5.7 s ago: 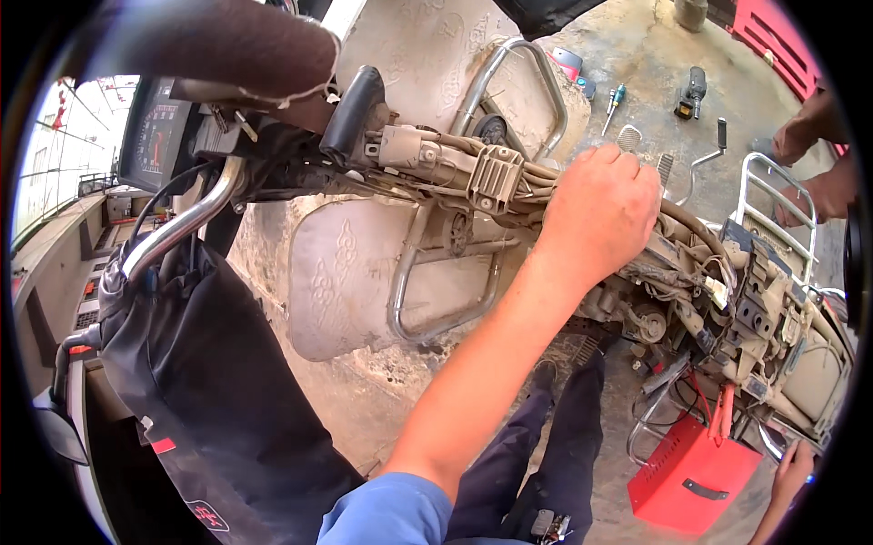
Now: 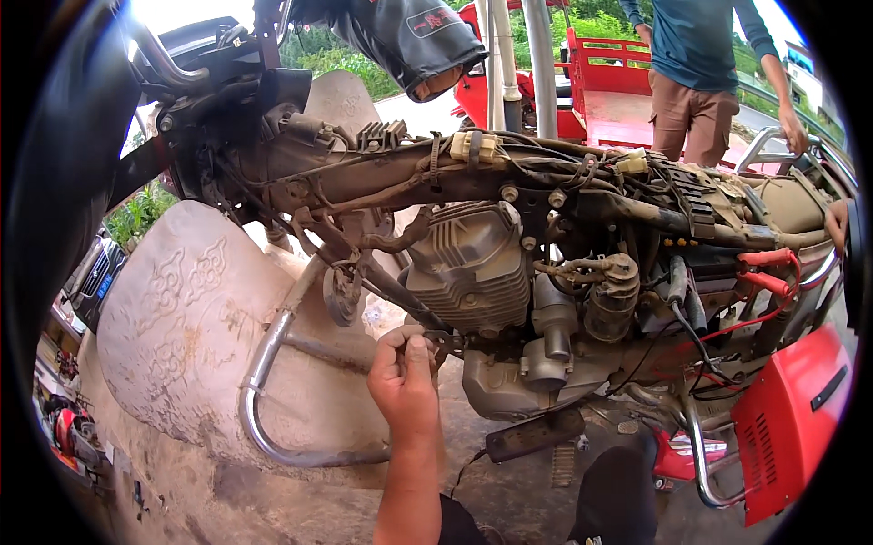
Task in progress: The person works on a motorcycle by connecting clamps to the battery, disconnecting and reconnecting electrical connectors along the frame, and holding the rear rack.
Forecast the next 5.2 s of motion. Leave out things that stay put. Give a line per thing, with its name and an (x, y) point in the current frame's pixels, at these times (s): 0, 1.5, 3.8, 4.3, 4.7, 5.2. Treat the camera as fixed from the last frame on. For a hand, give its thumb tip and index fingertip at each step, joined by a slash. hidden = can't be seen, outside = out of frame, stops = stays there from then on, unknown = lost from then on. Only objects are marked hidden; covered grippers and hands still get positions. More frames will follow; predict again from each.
left hand: (418, 338)/(421, 331) (393, 344)/(359, 307) (421, 336)/(405, 306) (424, 337)/(407, 309) (423, 334)/(403, 306) (436, 344)/(416, 310)

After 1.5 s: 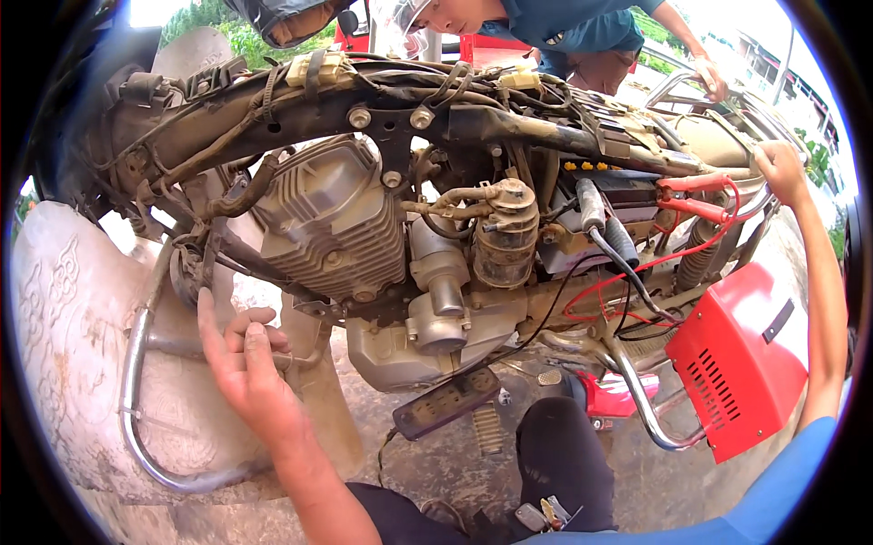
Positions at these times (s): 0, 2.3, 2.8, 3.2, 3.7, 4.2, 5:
left hand: (251, 328)/(211, 290) (284, 312)/(263, 279) (286, 313)/(264, 282) (284, 310)/(261, 280) (302, 320)/(276, 282) (326, 323)/(305, 286) (347, 321)/(324, 287)

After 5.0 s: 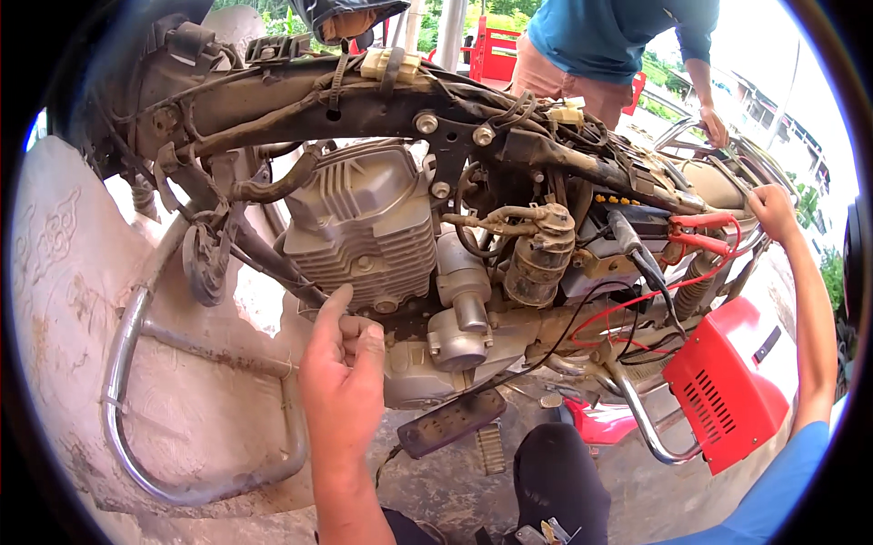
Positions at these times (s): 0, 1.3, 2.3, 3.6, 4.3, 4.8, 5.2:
thin dusty rubber hose: (468, 243) (468, 243) hidden hidden (469, 215) (491, 216) (438, 222)
left hand: (374, 329)/(348, 293) (379, 339)/(374, 318) (482, 283)/(487, 243) (472, 244)/(501, 186) (448, 230)/(447, 197) (505, 246)/(458, 207) (401, 197)/(414, 184)

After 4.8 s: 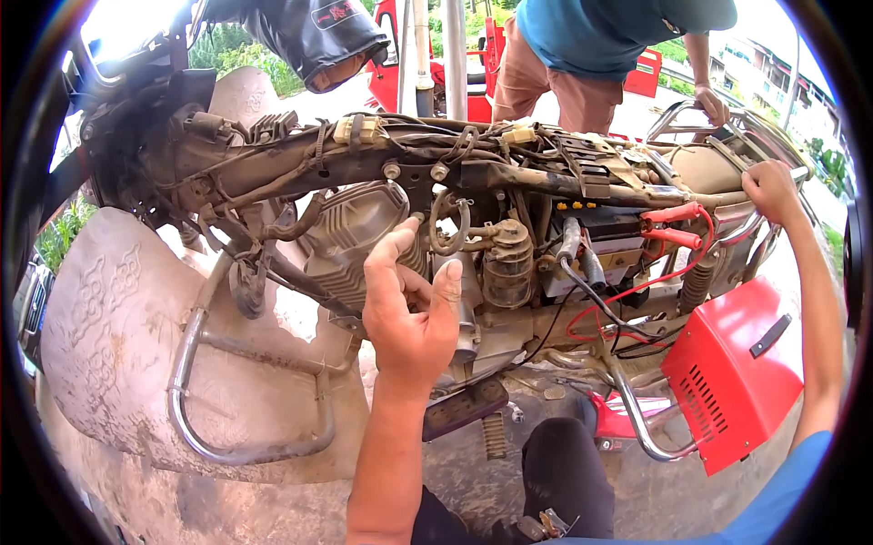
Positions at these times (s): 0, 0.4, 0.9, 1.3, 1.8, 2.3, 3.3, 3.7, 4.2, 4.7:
white plastic wire connector: (518, 135) (518, 135) (518, 135) (518, 135) (518, 135) (518, 135) (518, 135) (518, 135) (520, 145) (522, 158)
thin dusty rubber hose: (442, 243) (406, 250) (402, 256) (397, 260) (391, 258) (391, 272) (412, 249) hidden hidden hidden
left hand: (455, 265)/(414, 239) (371, 236)/(388, 221) (359, 246)/(351, 220) (345, 245)/(358, 228) (336, 243)/(353, 239) (351, 249)/(357, 236) (386, 273)/(372, 262) (454, 177)/(453, 160) (523, 175)/(518, 144) (558, 181)/(531, 159)
right hand: (749, 176)/(760, 188) (747, 177)/(758, 186) (749, 177)/(759, 187) (750, 177)/(762, 189) (751, 174)/(763, 186) (749, 180)/(759, 193) (746, 189)/(758, 201) (749, 197)/(762, 203) (752, 209)/(765, 212) (769, 224)/(777, 218)

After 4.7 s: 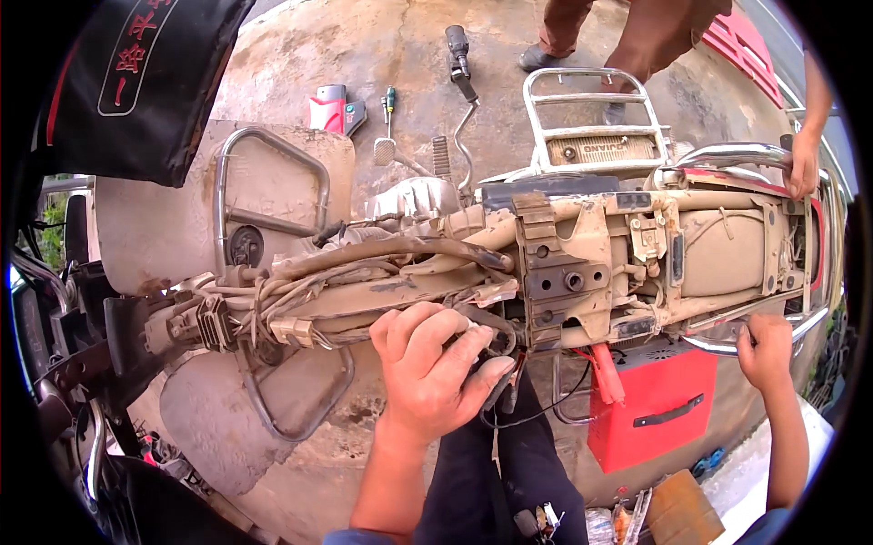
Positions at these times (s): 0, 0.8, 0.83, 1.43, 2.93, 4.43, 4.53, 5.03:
white plastic wire connector: (477, 327) (490, 349) (493, 350) (464, 340) hidden hidden hidden hidden
left hand: (504, 360)/(486, 332) (492, 360)/(492, 353) (490, 360)/(492, 355) (489, 370)/(485, 338) (488, 352)/(477, 309) (461, 317)/(452, 290) (452, 312)/(443, 289) (431, 306)/(410, 294)
right hand: (746, 333)/(755, 339) (762, 336)/(769, 346) (763, 338)/(769, 347) (756, 338)/(763, 347) (765, 359)/(765, 360) (743, 351)/(753, 355) stops

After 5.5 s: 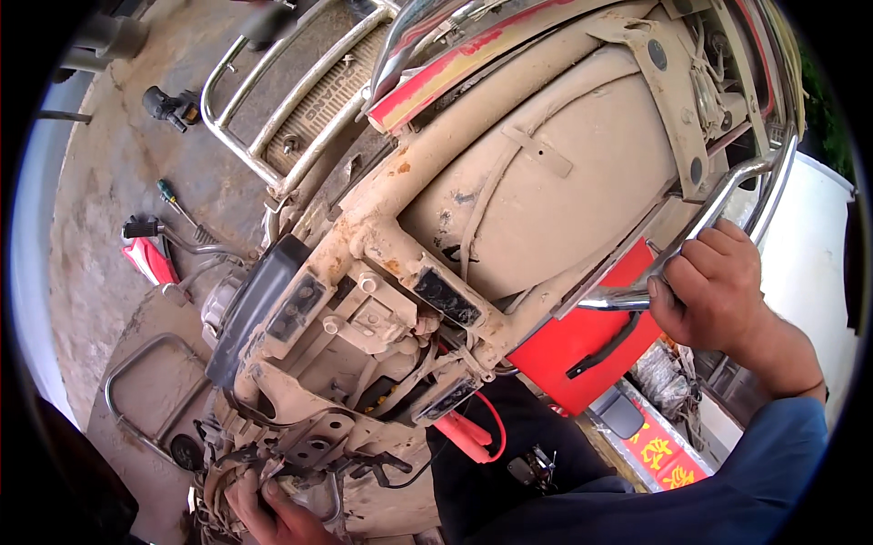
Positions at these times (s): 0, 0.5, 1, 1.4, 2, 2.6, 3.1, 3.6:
white plastic wire connector: hidden (285, 478) (285, 478) (285, 478) (285, 478) (285, 478) (285, 478) (255, 455)
left hand: (262, 476)/(243, 467) (254, 459)/(249, 451) (246, 445)/(237, 436) (237, 448)/(228, 432) (257, 497)/(240, 490) (310, 482)/(277, 488) (293, 482)/(265, 485) (270, 462)/(250, 453)
right hand: (670, 278)/(693, 288) (655, 275)/(677, 276) (646, 247)/(664, 241) (645, 241)/(662, 235) (645, 240)/(668, 242) (653, 240)/(672, 239) (659, 240)/(680, 247) (667, 220)/(687, 226)

